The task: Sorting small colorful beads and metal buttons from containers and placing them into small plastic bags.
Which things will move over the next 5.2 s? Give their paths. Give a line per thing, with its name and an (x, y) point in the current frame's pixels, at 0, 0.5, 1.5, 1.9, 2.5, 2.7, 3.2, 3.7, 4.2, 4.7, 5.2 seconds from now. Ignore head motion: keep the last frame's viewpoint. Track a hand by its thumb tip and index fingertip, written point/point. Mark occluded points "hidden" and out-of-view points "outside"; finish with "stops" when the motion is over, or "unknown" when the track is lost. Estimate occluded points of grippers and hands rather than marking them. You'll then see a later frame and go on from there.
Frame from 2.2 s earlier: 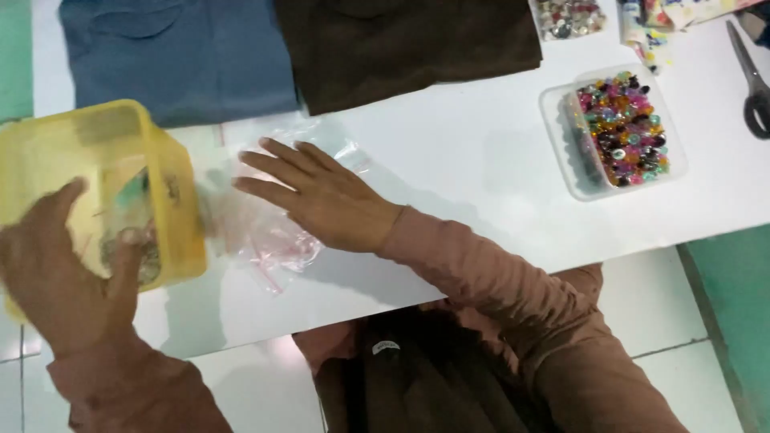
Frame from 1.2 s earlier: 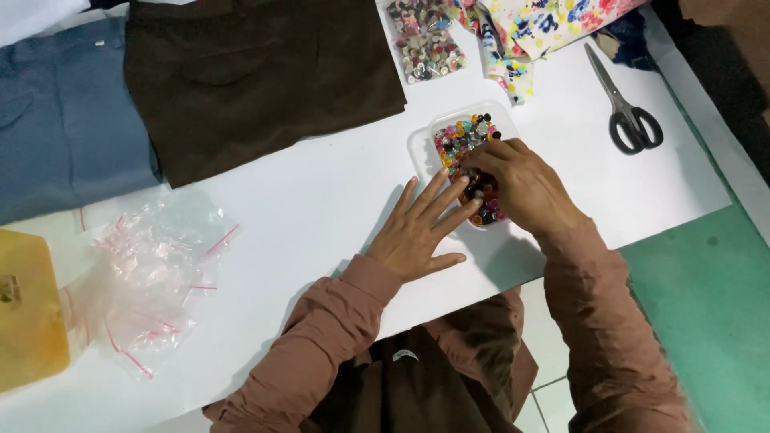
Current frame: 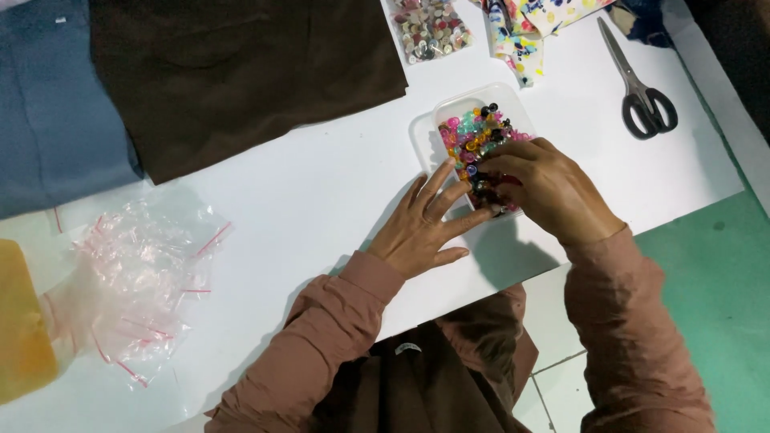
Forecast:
left hand: (467, 250)/(491, 212) (467, 248)/(495, 211) (464, 250)/(486, 217) (469, 196)/(476, 172) (459, 147)/(469, 173) (482, 164)/(489, 162) (494, 155)/(506, 147) (494, 140)/(510, 132) (503, 190)/(497, 184) (493, 138)/(505, 140) (463, 165)/(467, 165)
right hand: (496, 192)/(486, 166) (500, 142)/(487, 125) (486, 183)/(479, 168) (501, 171)/(496, 157) (544, 166)/(539, 151) (555, 167)/(550, 153) (544, 167)/(533, 150) (549, 162)/(537, 159) (517, 194)/(517, 178) (506, 175)/(499, 176) (481, 179)/(475, 170)

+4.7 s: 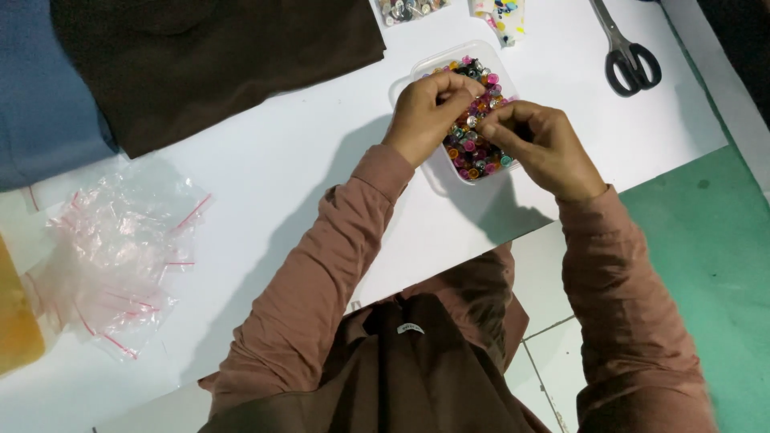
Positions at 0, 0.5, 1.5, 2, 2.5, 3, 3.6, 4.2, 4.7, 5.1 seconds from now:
bunch of black beads: hidden hidden (509, 128) (500, 128) (472, 115) (459, 118) (453, 120) (455, 122) (307, 170) (302, 186)
left hand: (471, 90)/(483, 92) (444, 123)/(447, 123) (487, 145)/(489, 138) (492, 135)/(500, 117) (470, 125)/(474, 109) (459, 126)/(461, 109) (452, 127)/(457, 112) (457, 129)/(459, 115) (307, 175)/(308, 166) (308, 195)/(296, 160)
right hand: (484, 127)/(479, 129) (461, 134)/(454, 125) (522, 133)/(522, 128) (507, 137)/(504, 125) (507, 136)/(505, 129) (469, 150)/(464, 141) (470, 71)/(476, 54) (478, 73)/(478, 79) (321, 171)/(318, 166) (313, 190)/(288, 171)

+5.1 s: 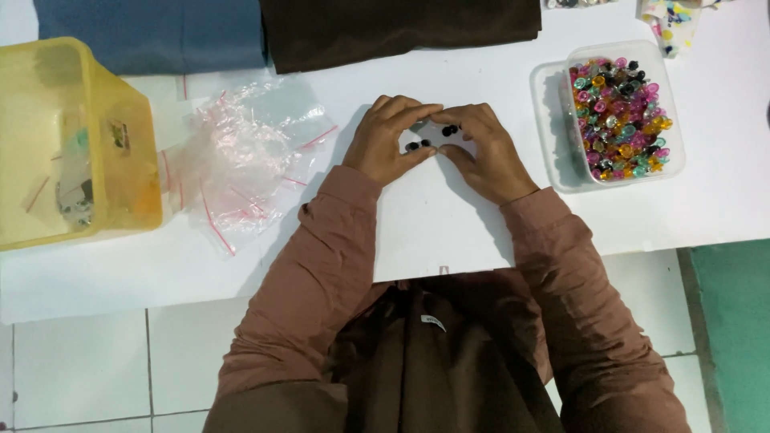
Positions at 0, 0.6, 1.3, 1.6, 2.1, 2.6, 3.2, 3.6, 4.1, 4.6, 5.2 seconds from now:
bunch of black beads: (431, 140) (431, 140) (427, 138) (421, 140) (417, 142) (415, 141) (420, 137) stops
black bead: hidden hidden hidden hidden hidden hidden hidden hidden (606, 83) (435, 99) (405, 123)
left hand: (433, 149)/(441, 109) (397, 107)/(414, 90) (385, 110)/(395, 106) (387, 144)/(400, 121) (409, 162)/(419, 117) (419, 159)/(421, 119) (456, 119)/(460, 81) (603, 75)/(622, 73) (602, 90)/(617, 76) (438, 108)/(440, 95) (414, 150)/(414, 111)
right hand: (443, 144)/(432, 117) (452, 147)/(434, 119) (446, 140)/(431, 124) (439, 146)/(426, 126) (433, 152)/(424, 128) (432, 140)/(428, 130) (523, 115)/(523, 98) (635, 86)/(628, 68) (640, 86)/(636, 73) (527, 108)/(523, 96) (451, 113)/(437, 106)

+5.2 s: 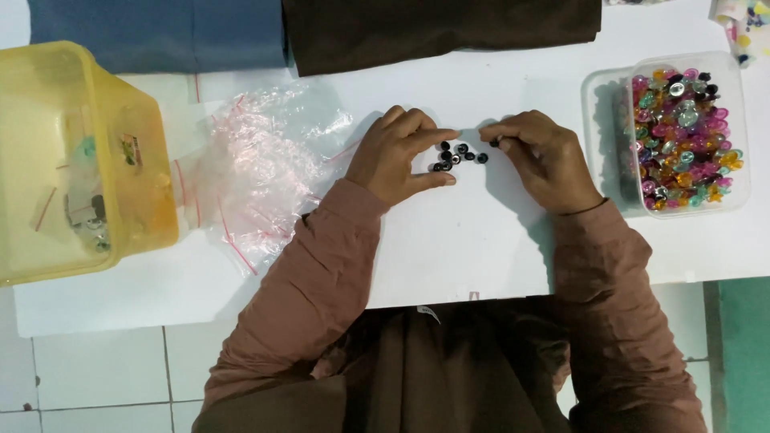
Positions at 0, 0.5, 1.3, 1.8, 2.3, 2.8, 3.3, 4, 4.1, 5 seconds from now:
black bead: (494, 142) (483, 158) hidden hidden hidden hidden hidden hidden hidden hidden
left hand: (452, 175)/(456, 134) (448, 176)/(455, 134) (448, 176)/(455, 132) (447, 177)/(455, 134) (446, 176)/(454, 131) (447, 178)/(455, 115) (446, 179)/(454, 109) (440, 172)/(452, 124) (440, 166)/(453, 125) (462, 156)/(466, 124)
right hand: (498, 140)/(484, 132) (474, 161)/(478, 150) (467, 152)/(466, 145) (469, 149)/(473, 152) (463, 152)/(460, 148) (457, 158)/(457, 140) (458, 151)/(450, 149) (454, 156)/(454, 149) (458, 157)/(462, 143) (466, 158)/(464, 145)

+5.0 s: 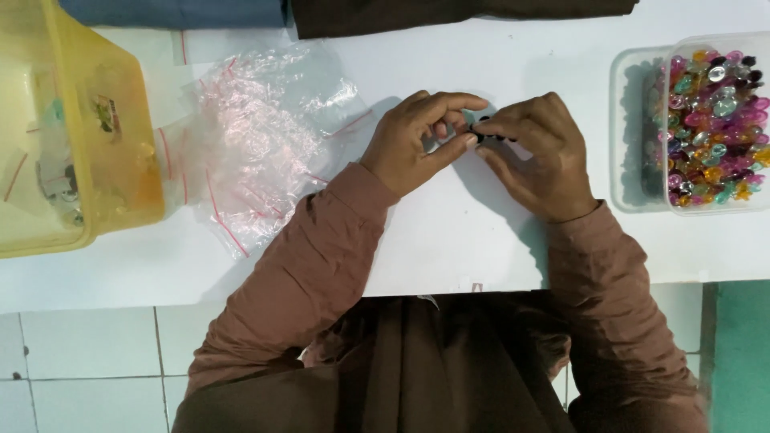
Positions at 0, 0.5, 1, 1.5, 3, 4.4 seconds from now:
left hand: (474, 138)/(481, 102) (576, 199)/(599, 153) (620, 261)/(648, 224) (580, 242)/(611, 208) (466, 147)/(469, 120) (467, 150)/(461, 120)
right hand: (478, 141)/(477, 127) (609, 130)/(615, 116) (719, 155)/(691, 136) (674, 123)/(667, 111) (490, 131)/(489, 107) (471, 148)/(473, 115)

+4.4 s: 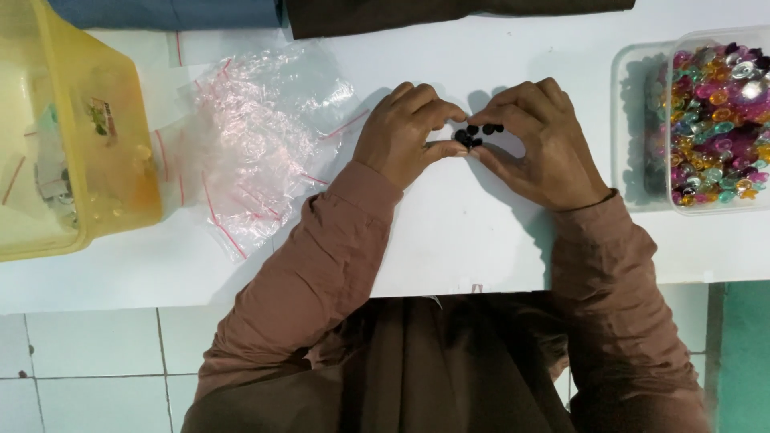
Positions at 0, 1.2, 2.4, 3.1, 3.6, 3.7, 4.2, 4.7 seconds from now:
black bead: hidden hidden hidden hidden hidden hidden (675, 117) (465, 127)
left hand: (467, 151)/(461, 121) (466, 147)/(467, 121) (470, 153)/(473, 122) (718, 112)/(740, 115) (703, 105)/(699, 104) (716, 123)/(724, 108) (678, 124)/(672, 118) (463, 129)/(468, 125)
right hand: (470, 149)/(472, 116) (529, 116)/(504, 97) (523, 115)/(503, 104) (737, 142)/(757, 115) (763, 140)/(762, 124) (768, 146)/outside (769, 142)/outside (506, 108)/(502, 102)

